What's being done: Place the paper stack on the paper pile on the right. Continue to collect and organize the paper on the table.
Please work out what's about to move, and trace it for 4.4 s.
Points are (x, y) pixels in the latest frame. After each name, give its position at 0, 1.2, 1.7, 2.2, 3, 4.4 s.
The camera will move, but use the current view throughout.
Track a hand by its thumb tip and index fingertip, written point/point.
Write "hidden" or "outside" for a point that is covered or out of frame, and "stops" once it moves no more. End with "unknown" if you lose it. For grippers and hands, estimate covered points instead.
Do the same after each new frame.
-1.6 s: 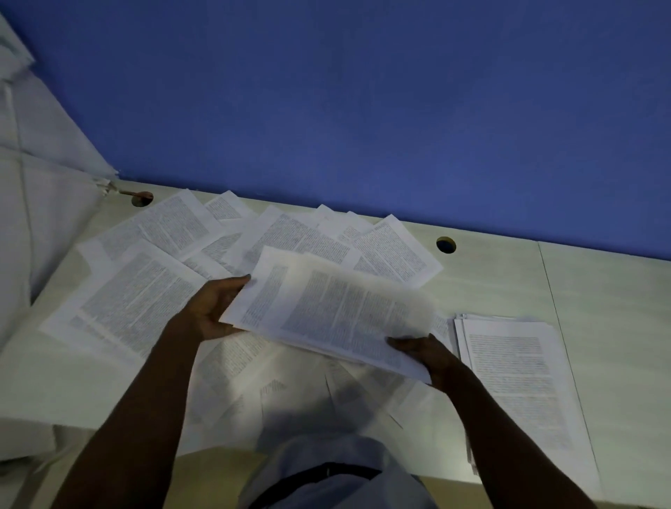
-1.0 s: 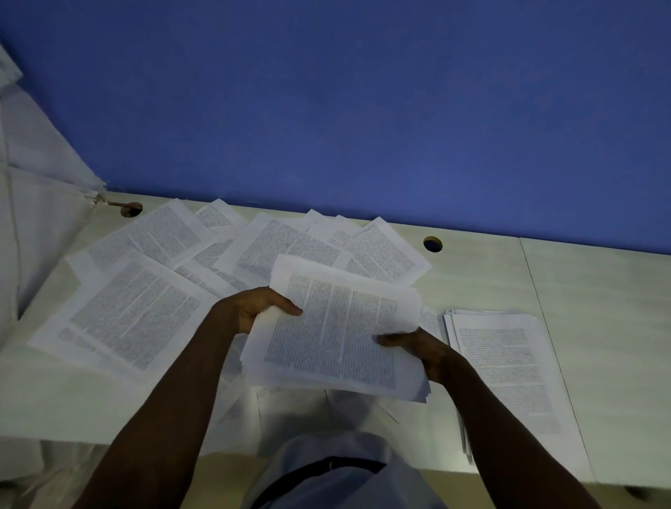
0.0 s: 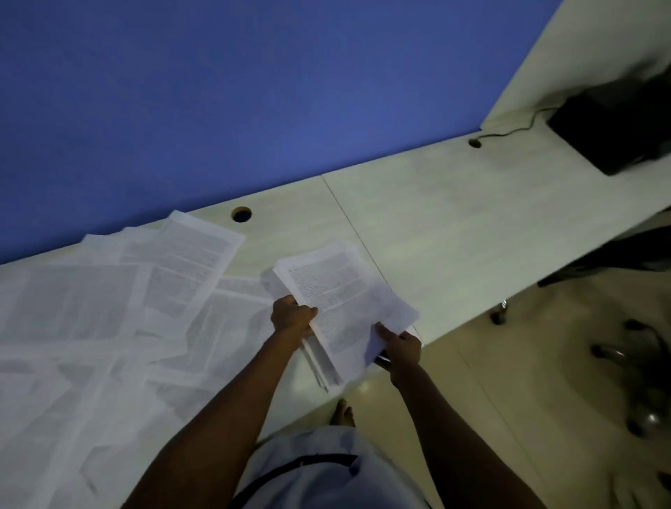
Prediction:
stack of printed paper sheets: hidden (208, 369) (197, 377) (189, 366) (231, 306) (233, 349)
left hand: (319, 315)/(313, 308) (155, 394)/(130, 423) (160, 392)/(145, 434) (134, 390)/(126, 393) (26, 395)/(43, 386) (170, 321)/(156, 327)
right hand: (374, 330)/(379, 335) (178, 366)/(209, 313) (182, 375)/(219, 339) (202, 365)/(196, 341) (239, 335)/(239, 320) (272, 335)/(283, 315)

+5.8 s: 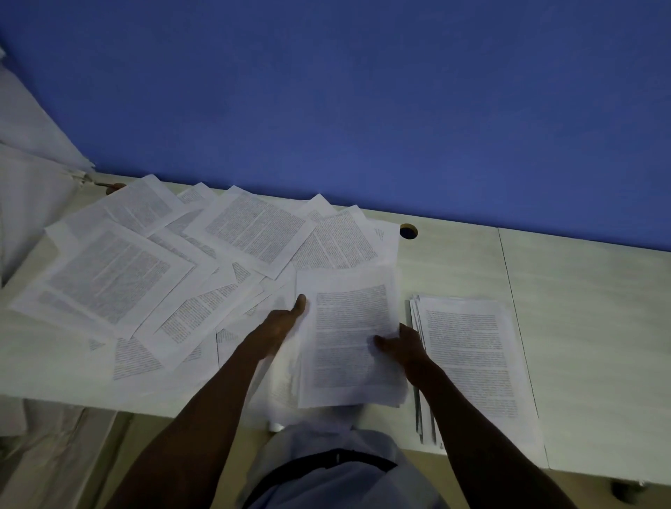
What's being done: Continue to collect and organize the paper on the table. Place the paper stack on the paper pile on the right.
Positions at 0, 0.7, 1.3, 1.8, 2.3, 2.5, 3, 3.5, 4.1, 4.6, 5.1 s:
stack of printed paper sheets: (348, 336) (342, 312) (352, 299) (344, 325) (401, 307) (443, 336) (484, 373) (429, 360) stops
stack of printed paper sheets: (110, 276) (110, 276) (110, 276) (110, 276) (110, 276) (110, 276) (110, 276) (110, 276) (110, 276) (109, 273) (144, 297)
left hand: (307, 298)/(300, 326) (326, 303)/(329, 290) (289, 298)/(295, 300) (306, 309)/(313, 300) (352, 306)/(353, 302) (391, 307)/(390, 316) (434, 353)/(426, 352) (313, 316)/(313, 319) (116, 313)/(81, 354) (128, 297)/(86, 326) (146, 323)/(136, 321)
right hand: (366, 340)/(376, 333) (360, 343)/(358, 330) (386, 335)/(385, 329) (384, 334)/(377, 328) (412, 330)/(412, 319) (453, 349)/(450, 338) (520, 380)/(533, 365) (372, 312)/(367, 305) (202, 284)/(202, 267) (159, 279)/(185, 251) (208, 305)/(204, 294)

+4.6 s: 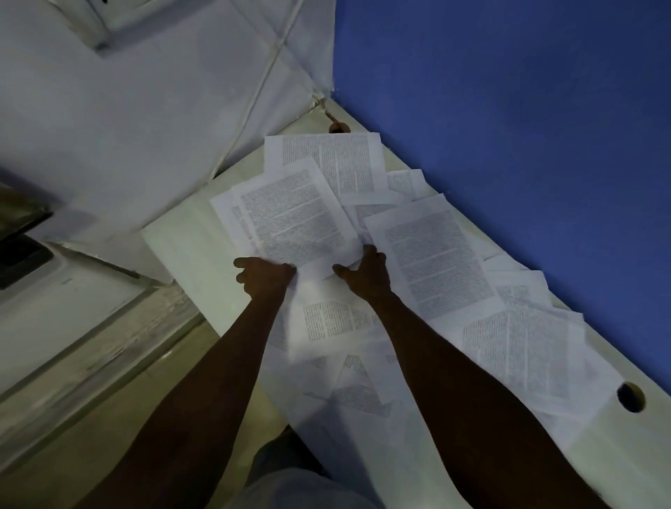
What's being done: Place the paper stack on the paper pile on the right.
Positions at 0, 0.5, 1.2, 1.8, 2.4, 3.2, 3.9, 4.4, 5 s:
stack of printed paper sheets: (294, 226) (314, 282) (315, 355) (334, 351) (349, 346) (371, 362) (362, 375) (372, 370) (396, 377)
left hand: (298, 266)/(254, 267) (306, 323)/(296, 302) (279, 396)/(287, 381) (303, 281)/(308, 299) (316, 287)/(316, 284) (318, 325)/(326, 319) (342, 300)/(343, 286) (345, 262)/(333, 283) (325, 335)/(332, 330)
right hand: (333, 267)/(367, 246) (368, 346)/(367, 323) (382, 366)/(425, 385) (386, 370)/(378, 371) (348, 367)/(367, 357) (386, 392)/(406, 381) (378, 406)/(391, 390) (359, 413)/(370, 400) (389, 428)/(398, 414)

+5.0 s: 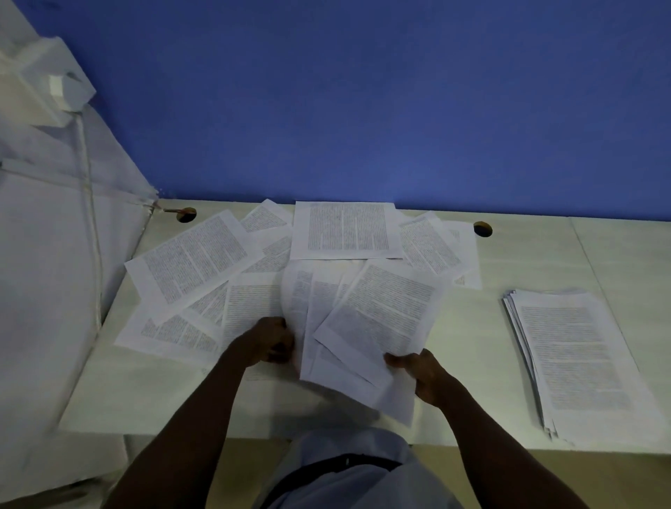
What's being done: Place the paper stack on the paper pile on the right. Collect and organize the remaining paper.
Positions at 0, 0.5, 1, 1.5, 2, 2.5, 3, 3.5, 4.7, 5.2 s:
stack of printed paper sheets: (362, 331) (356, 342) (358, 334) (351, 320) (352, 306) (346, 320) (369, 307) (431, 329) (578, 361) (578, 361)
left hand: (292, 348)/(295, 341) (333, 319)/(317, 306) (335, 331)/(339, 314) (333, 304)/(330, 297) (297, 290)/(303, 292) (317, 303)/(310, 301) (359, 301)/(352, 285) (432, 295)/(426, 289) (417, 291)/(411, 294) (358, 252)/(335, 234)
right hand: (381, 360)/(383, 351) (379, 377)/(371, 352) (372, 342)/(368, 326) (371, 333)/(367, 317) (393, 335)/(389, 327) (389, 327)/(386, 322) (396, 346)/(395, 324) (468, 329)/(459, 318) (473, 292)/(470, 279) (388, 249)/(434, 265)

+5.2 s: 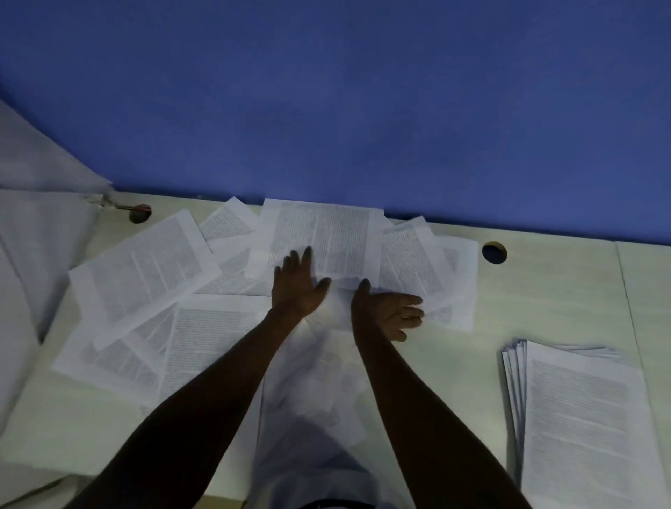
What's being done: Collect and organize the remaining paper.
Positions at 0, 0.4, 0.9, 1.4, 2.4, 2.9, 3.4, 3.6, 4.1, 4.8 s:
stack of printed paper sheets: (320, 244) (352, 270) (357, 270) (351, 268) (459, 298) (460, 346) (352, 389) (346, 371) (343, 397) (358, 380)
left hand: (330, 279)/(306, 251) (331, 287)/(326, 267) (348, 311)/(341, 282) (337, 353)/(343, 308) (338, 265)/(351, 293) (395, 326)/(386, 304) (332, 344)/(345, 333) (311, 332)/(316, 323) (287, 371)/(282, 363) (289, 359)/(293, 361)

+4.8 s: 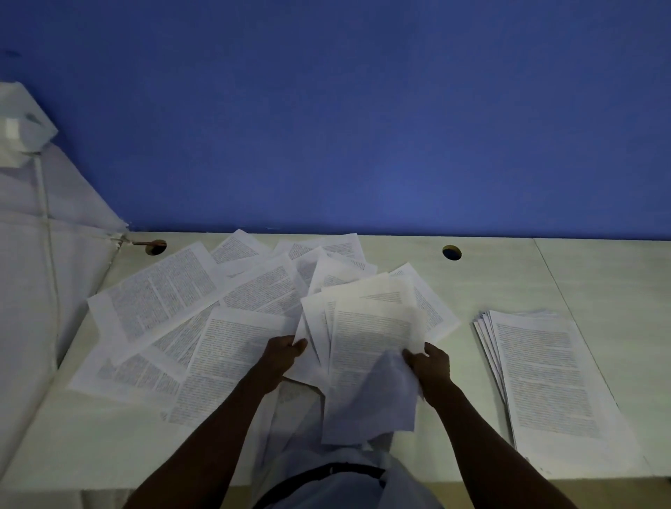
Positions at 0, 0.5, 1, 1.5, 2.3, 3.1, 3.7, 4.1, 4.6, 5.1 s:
stack of printed paper sheets: (365, 357) (381, 333) (355, 374) (346, 367) (353, 351) (345, 364) (346, 374) (339, 339) (326, 375) (377, 383)
left hand: (306, 341)/(309, 345) (312, 354)/(311, 349) (331, 344)/(325, 341) (344, 332)/(332, 336) (330, 353)/(328, 344) (331, 361)/(334, 346) (336, 372)/(328, 362) (333, 350)/(338, 350) (288, 348)/(294, 346) (338, 366)/(345, 363)
right hand: (402, 354)/(405, 349) (416, 346)/(431, 342) (395, 365)/(395, 363) (371, 345)/(377, 346) (380, 366)/(381, 359) (367, 362)/(366, 336) (368, 416)/(367, 399) (369, 371)/(375, 359) (372, 393)/(363, 378) (424, 387)/(421, 380)

